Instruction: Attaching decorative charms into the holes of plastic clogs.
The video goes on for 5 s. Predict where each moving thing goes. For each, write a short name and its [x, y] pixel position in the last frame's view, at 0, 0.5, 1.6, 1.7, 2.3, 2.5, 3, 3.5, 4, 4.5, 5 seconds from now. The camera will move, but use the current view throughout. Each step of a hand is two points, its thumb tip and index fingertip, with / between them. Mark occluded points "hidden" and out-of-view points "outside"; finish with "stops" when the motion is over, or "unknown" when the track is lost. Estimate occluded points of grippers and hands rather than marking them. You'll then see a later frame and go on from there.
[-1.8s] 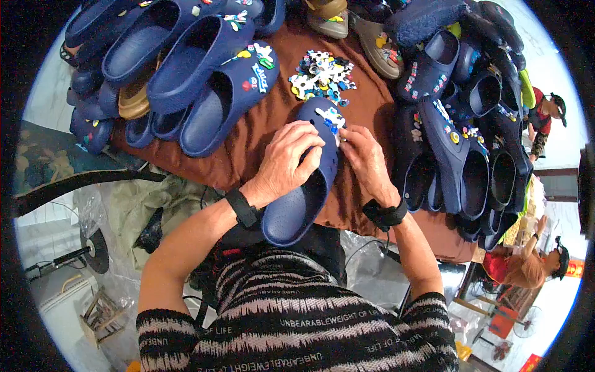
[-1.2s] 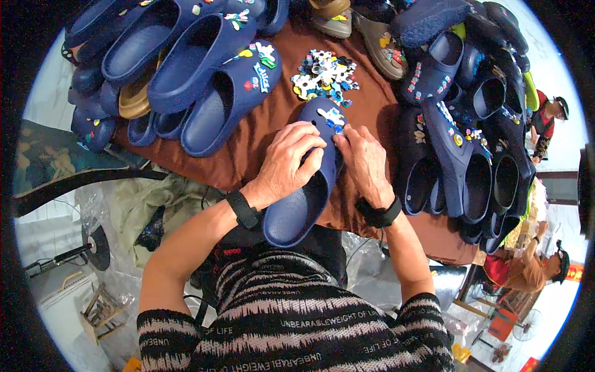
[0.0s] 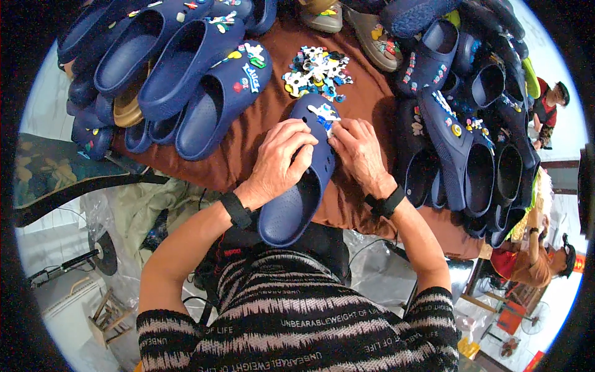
right hand: [331, 140]/[335, 128] [333, 138]/[333, 127] [336, 134]/[343, 129] [339, 136]/[342, 129] [336, 127]/[342, 129] [343, 136]/[342, 126] [327, 137]/[337, 134] [324, 124]/[341, 128] [343, 141]/[327, 127] [328, 135]/[333, 130] [360, 122]/[355, 115]

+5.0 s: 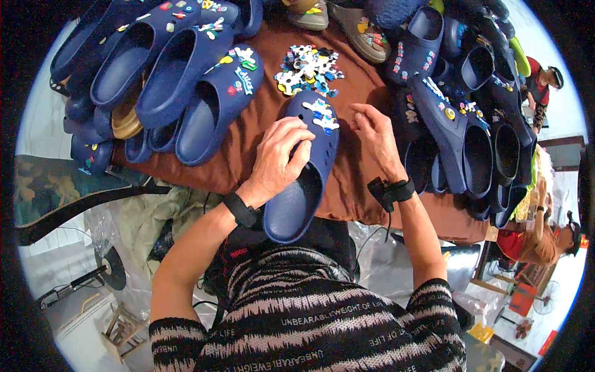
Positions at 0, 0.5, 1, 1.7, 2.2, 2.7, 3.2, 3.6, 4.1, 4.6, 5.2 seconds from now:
white and blue cartoon charm: hidden hidden [322, 66] [346, 109] [331, 144] [333, 147] [339, 144] [338, 141] [328, 144] [328, 143] [338, 138]
right hand: [356, 115]/[351, 108] [344, 98]/[342, 92] [320, 73]/[320, 57] [356, 102]/[349, 95] [339, 141]/[339, 133] [341, 156]/[340, 140] [341, 150]/[337, 144] [343, 151]/[345, 142] [335, 158]/[333, 146] [327, 161]/[329, 154] [344, 149]/[343, 138]

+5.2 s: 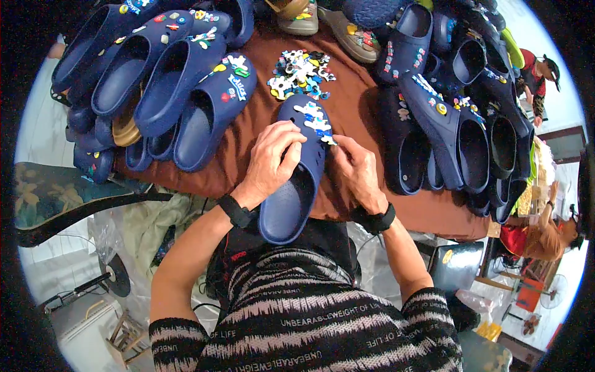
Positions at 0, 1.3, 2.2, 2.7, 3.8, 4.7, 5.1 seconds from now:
white and blue cartoon charm: [328, 139] [319, 147] stops
white and blue cartoon charm: hidden hidden hidden [299, 73] [327, 166] [320, 167] [326, 165]
right hand: [337, 149]/[335, 138] [329, 147]/[331, 138] [320, 93]/[324, 89] [302, 82]/[300, 69] [329, 165]/[325, 160] [322, 168]/[327, 162] [328, 170]/[329, 165]

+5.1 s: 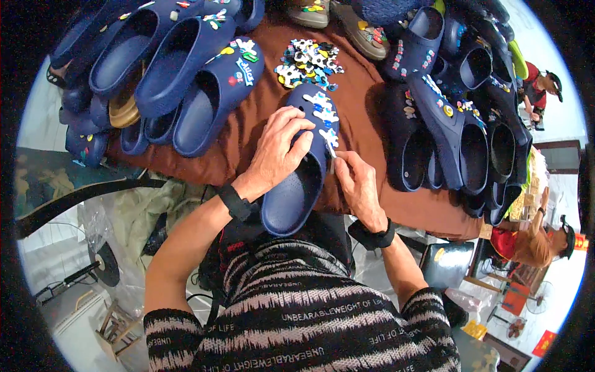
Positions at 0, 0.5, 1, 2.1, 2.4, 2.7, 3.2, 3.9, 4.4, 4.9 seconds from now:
white cartoon charm with yellow: hidden hidden hidden hidden hidden hidden hidden [325, 57] [308, 95] [302, 106]
left hand: [307, 136]/[308, 127] [310, 136]/[308, 127] [306, 136]/[308, 128] [304, 135]/[308, 127] [303, 135]/[306, 128] [303, 137]/[303, 122] [299, 135]/[297, 120] [285, 141]/[284, 124] [282, 155]/[282, 135] [287, 157]/[285, 136]
right hand: [333, 162]/[334, 157] [330, 163]/[334, 156] [324, 163]/[327, 156] [326, 170]/[329, 154] [321, 178]/[321, 160] [333, 159]/[330, 146] [330, 141]/[335, 141] [322, 66]/[322, 55] [317, 100]/[319, 93] [314, 116]/[313, 109]

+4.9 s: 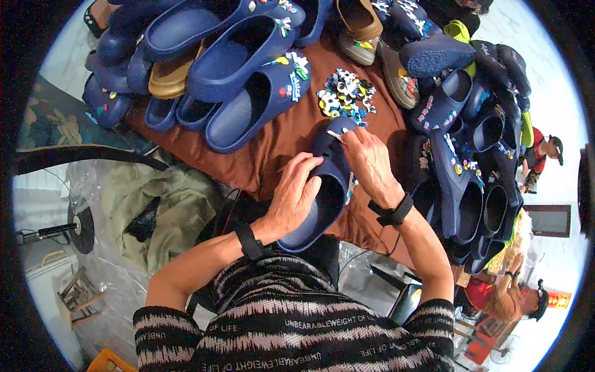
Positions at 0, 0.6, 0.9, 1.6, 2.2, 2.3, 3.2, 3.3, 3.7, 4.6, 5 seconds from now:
white cartoon charm with yellow: [337, 135] [334, 137] [333, 136] [343, 124] [333, 137] stops
right hand: [345, 147]/[346, 140] [346, 150]/[342, 139] [343, 143]/[337, 132] [353, 133]/[353, 124] [345, 152]/[340, 143] [345, 151]/[339, 143] [344, 151]/[334, 141] [343, 150]/[336, 141] [335, 145]/[337, 141] [328, 105]/[332, 92] [344, 104]/[346, 106]

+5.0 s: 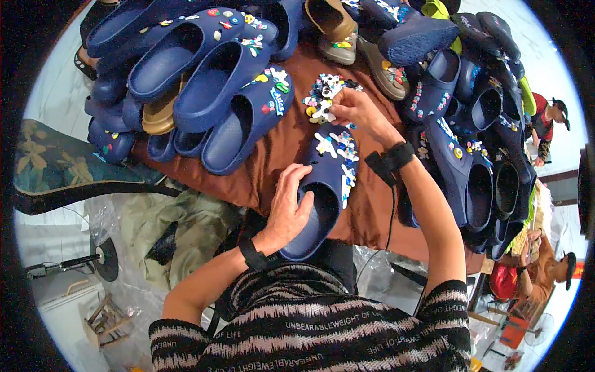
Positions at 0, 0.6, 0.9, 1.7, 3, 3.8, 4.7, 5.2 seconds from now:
white cartoon charm: [324, 112] [342, 158] [351, 157] hidden hidden [367, 175] [357, 190] [360, 184]
left hand: [308, 195]/[308, 168] [307, 194]/[308, 167] [306, 190]/[305, 166] [321, 145]/[325, 133] [314, 139]/[330, 135] [334, 151]/[340, 135] [310, 159]/[316, 148] [307, 178]/[313, 161]
right hand: [330, 108]/[333, 110] [347, 161]/[344, 152] [352, 164]/[350, 160] [328, 203]/[335, 186] [327, 204]/[336, 187] [360, 178]/[362, 166] [352, 193]/[351, 180] [354, 191]/[351, 174]

